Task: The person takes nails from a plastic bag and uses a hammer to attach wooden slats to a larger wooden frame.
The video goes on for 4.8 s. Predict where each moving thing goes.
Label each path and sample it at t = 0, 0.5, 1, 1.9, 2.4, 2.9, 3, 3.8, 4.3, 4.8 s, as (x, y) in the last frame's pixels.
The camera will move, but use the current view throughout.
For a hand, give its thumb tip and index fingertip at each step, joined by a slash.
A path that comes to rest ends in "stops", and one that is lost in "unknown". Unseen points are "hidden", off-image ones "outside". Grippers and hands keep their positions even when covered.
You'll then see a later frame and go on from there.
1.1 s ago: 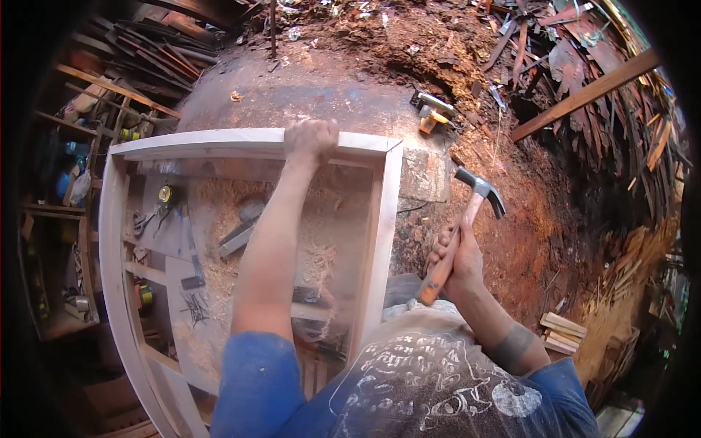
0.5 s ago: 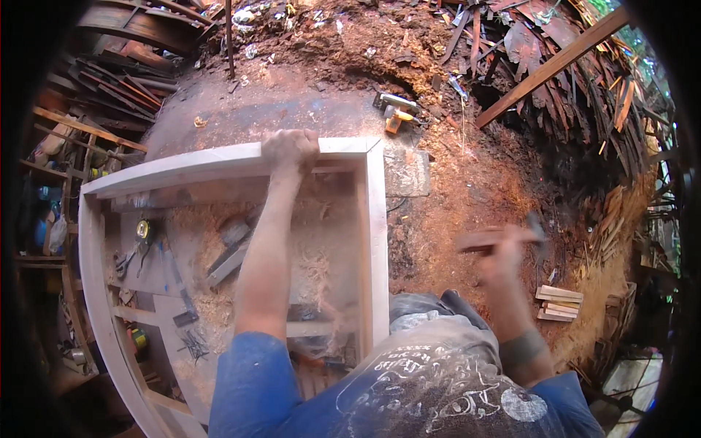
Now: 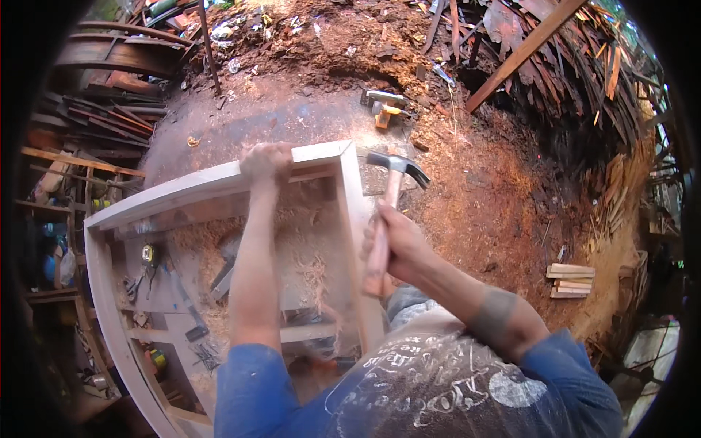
claw hammer with wooden handle: (389, 208) (402, 190) (454, 179) (472, 181) (431, 187) (391, 183) (399, 173) (350, 106) (327, 34) (328, 31)
left hand: (284, 143)/(277, 154) (273, 147)/(269, 157) (270, 147)/(265, 159) (264, 147)/(262, 161) (262, 150)/(259, 163) (264, 148)/(257, 157) (287, 154)/(265, 153) (346, 207)/(320, 213) stops
right hand: (409, 206)/(402, 221) (426, 180)/(417, 196) (455, 175)/(442, 185) (439, 175)/(428, 191) (424, 186)/(423, 204) (387, 191)/(396, 200) (393, 185)/(403, 188) (372, 107)/(365, 110) (333, 46)/(333, 48) (332, 43)/(336, 45)

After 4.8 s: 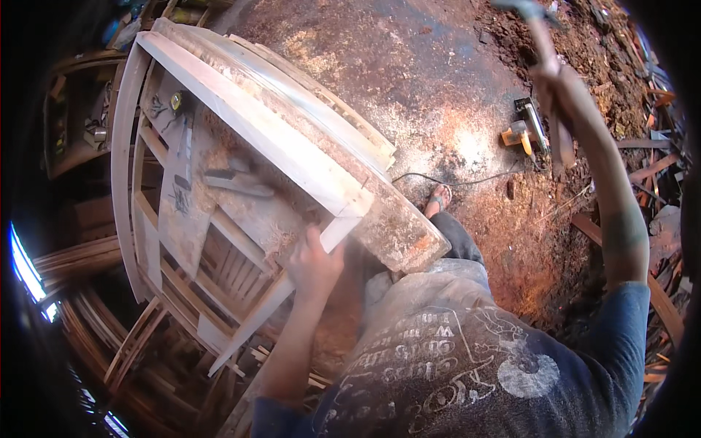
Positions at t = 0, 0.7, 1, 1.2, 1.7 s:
claw hammer with wooden handle: (550, 66) (434, 195) (500, 119) (445, 193) (345, 170)
right hand: (535, 83)/(536, 90) (491, 165)/(487, 151) (476, 162)/(479, 149) (453, 229)/(448, 215) (365, 211)/(359, 171)

